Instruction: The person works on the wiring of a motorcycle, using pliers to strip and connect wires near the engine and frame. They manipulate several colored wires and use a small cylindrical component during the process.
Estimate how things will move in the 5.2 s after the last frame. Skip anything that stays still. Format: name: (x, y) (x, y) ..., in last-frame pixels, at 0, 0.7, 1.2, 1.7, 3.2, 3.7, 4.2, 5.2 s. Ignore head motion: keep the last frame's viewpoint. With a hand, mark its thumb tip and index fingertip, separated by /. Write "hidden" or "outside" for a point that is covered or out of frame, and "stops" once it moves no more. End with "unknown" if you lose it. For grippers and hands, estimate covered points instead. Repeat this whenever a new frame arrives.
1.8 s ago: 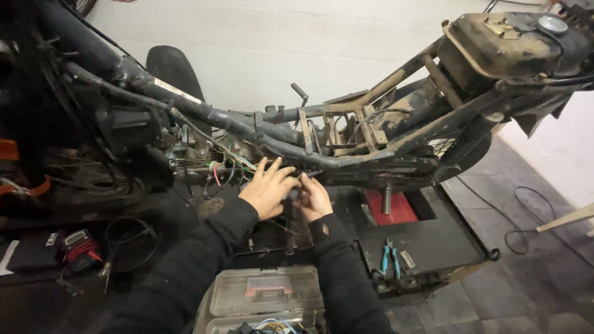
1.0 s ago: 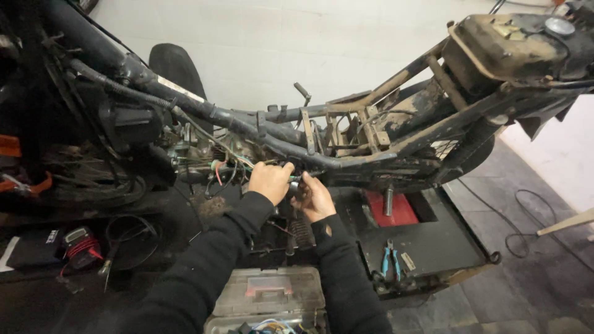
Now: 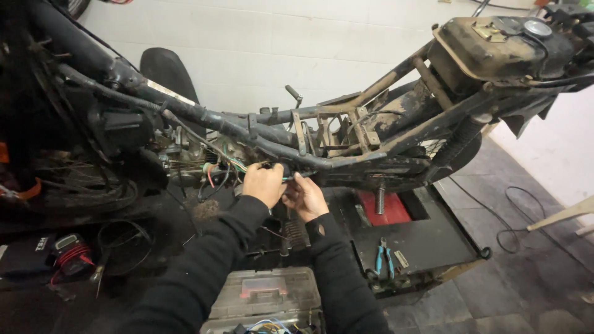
roll of black electrical tape: (278, 169) (288, 168) (277, 195) hidden (273, 172) hidden hidden (263, 194)
taped bundle of colored wires: (291, 178) (295, 180) (292, 179) (292, 177) (289, 174) (284, 173) stops
left hand: (286, 187)/(278, 179) (298, 179)/(285, 172) (284, 218)/(284, 177) (283, 190)/(279, 166) (277, 185)/(277, 158) (277, 192)/(273, 164) (270, 173)/(279, 149) (265, 213)/(272, 179)
right hand: (298, 173)/(295, 180) (299, 177)/(293, 178) (300, 174)/(292, 178) (303, 175)/(294, 178) (294, 172)/(291, 173) (294, 172)/(288, 176) stops

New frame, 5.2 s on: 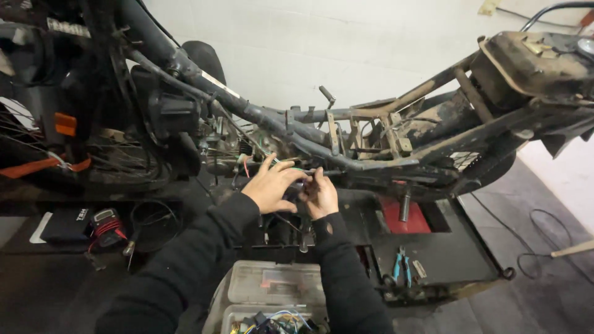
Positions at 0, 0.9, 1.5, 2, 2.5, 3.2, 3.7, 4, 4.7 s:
roll of black electrical tape: (294, 191) (311, 161) (299, 187) (299, 170) (298, 155) (298, 154) (297, 180) (296, 156) (288, 172)
left hand: (294, 209)/(304, 178) (317, 175)/(310, 144) (302, 194)/(303, 178) (293, 166)/(299, 139) (288, 161)/(294, 136) (307, 170)/(295, 153) (300, 191)/(296, 168) (289, 164)/(294, 145) (294, 186)/(295, 159)
right hand: (323, 170)/(313, 174) (317, 173)/(311, 173) (319, 172)/(306, 176) (318, 168)/(308, 174) (310, 169)/(304, 168) (308, 170)/(303, 169) (313, 169)/(302, 171) (311, 169)/(302, 172) (315, 167)/(305, 171)

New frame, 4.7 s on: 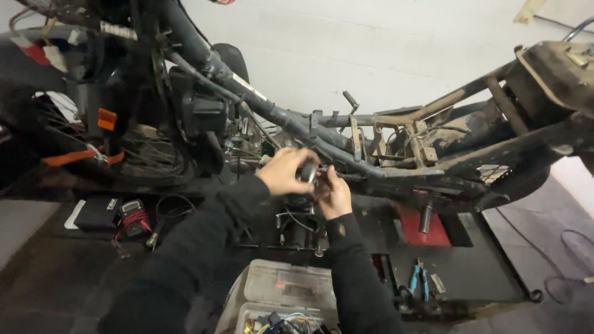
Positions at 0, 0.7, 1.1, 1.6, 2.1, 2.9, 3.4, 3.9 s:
roll of black electrical tape: (307, 172) (317, 158) (310, 147) (302, 172) (310, 162) (230, 213) hidden hidden
taped bundle of colored wires: (322, 171) (323, 172) (322, 168) (321, 170) (321, 171) (314, 168) (310, 164) (295, 159)
black sleeved wire: (291, 216) (291, 216) (291, 216) (291, 216) (291, 216) (291, 216) (261, 186) (259, 178)
left hand: (313, 186)/(314, 159) (318, 172)/(320, 138) (316, 156)/(316, 134) (305, 182)/(313, 171) (306, 176)/(316, 149) (239, 217)/(238, 207) (278, 203)/(287, 204) (286, 185)/(291, 181)
right hand: (335, 168)/(324, 172) (334, 171)/(322, 170) (335, 169)/(326, 171) (334, 170)/(321, 174) (333, 170)/(318, 174) (331, 171)/(326, 174) (334, 227)/(326, 225) (292, 168)/(291, 157)

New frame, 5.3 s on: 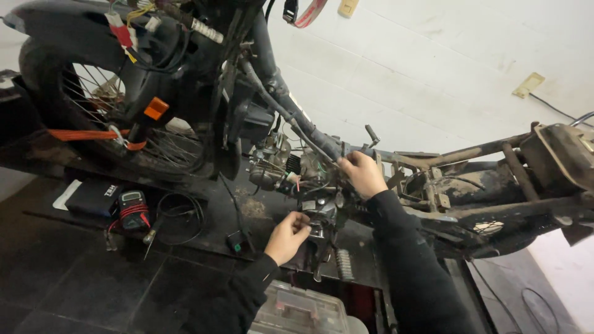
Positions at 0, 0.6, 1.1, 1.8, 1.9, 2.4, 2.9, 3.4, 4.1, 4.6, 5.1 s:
blue-handled cutting pliers: (419, 319) (419, 319) (419, 319) (419, 319) (419, 319) (419, 319) (419, 319) (402, 282) (415, 314) (328, 235) (319, 213)
taped bundle of colored wires: (329, 176) (335, 193) (324, 181) (320, 191) (319, 192) (327, 200) (298, 181) (292, 182) (325, 194) stops
black sleeved wire: (303, 206) (327, 186) (322, 181) (290, 226) (290, 230) (304, 212) (283, 174) (279, 173) (288, 194) (288, 198) (289, 199)
left hand: (309, 228)/(307, 221) (338, 180)/(334, 178) (323, 194)/(324, 185) (275, 255)/(271, 252) (277, 260)/(274, 256) (309, 195)/(303, 188) (278, 183)/(272, 177) (273, 185)/(268, 183) (280, 207)/(281, 209) (279, 209)/(285, 206) (280, 211)/(286, 208)
right hand: (340, 161)/(346, 164) (346, 146)/(342, 140) (336, 173)/(327, 176) (303, 195)/(292, 199) (302, 196)/(292, 200) (296, 227)/(290, 226) (410, 278)/(404, 280) (383, 289)/(404, 283) (419, 315)/(409, 306) (325, 245)/(320, 235) (309, 223)/(312, 217)

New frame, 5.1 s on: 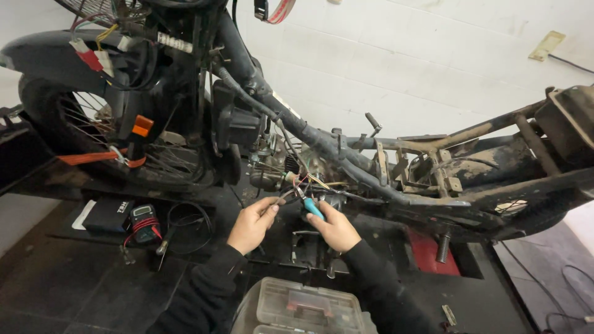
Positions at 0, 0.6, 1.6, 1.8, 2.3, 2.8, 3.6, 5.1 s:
blue-handled cutting pliers: (311, 206) (312, 204) (338, 252) (340, 244) (351, 221) (333, 182) (326, 177) (450, 252)
black sleeved wire: (286, 195) (286, 196) (304, 190) (304, 190) hidden hidden hidden hidden
right hand: (309, 217)/(313, 210) (309, 212)/(319, 209) (337, 263)/(333, 260) (340, 258)/(334, 254) (350, 230)/(342, 223) (332, 194)/(338, 188) (330, 189)/(338, 185) (465, 253)/(449, 257)

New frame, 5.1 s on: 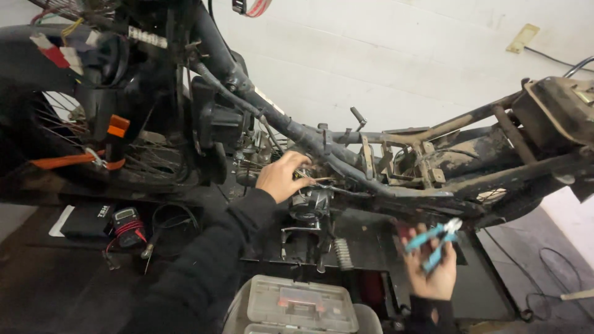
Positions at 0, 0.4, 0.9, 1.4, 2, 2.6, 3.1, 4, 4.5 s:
blue-handled cutting pliers: (433, 243) (383, 271) (367, 254) (389, 284) (363, 267) (306, 211) (308, 211) (309, 206) (301, 205)
black sleeved wire: hidden (293, 185) (270, 193) (274, 189) (295, 193) (295, 185) stops
left hand: (313, 181)/(305, 167) (293, 202)/(287, 199) (273, 212)/(270, 213) (268, 195)/(263, 184) (283, 200)/(285, 195) (283, 191)/(286, 187) (282, 188)/(285, 184) (295, 186)/(293, 181) (293, 184)/(289, 182)
right hand: (448, 243)/(433, 247) (381, 275)/(385, 280) (366, 262)/(364, 262) (388, 289)/(382, 288) (372, 277)/(362, 265) (311, 218)/(302, 211) (313, 216)/(304, 207) (308, 214)/(303, 208) (299, 213)/(294, 207)

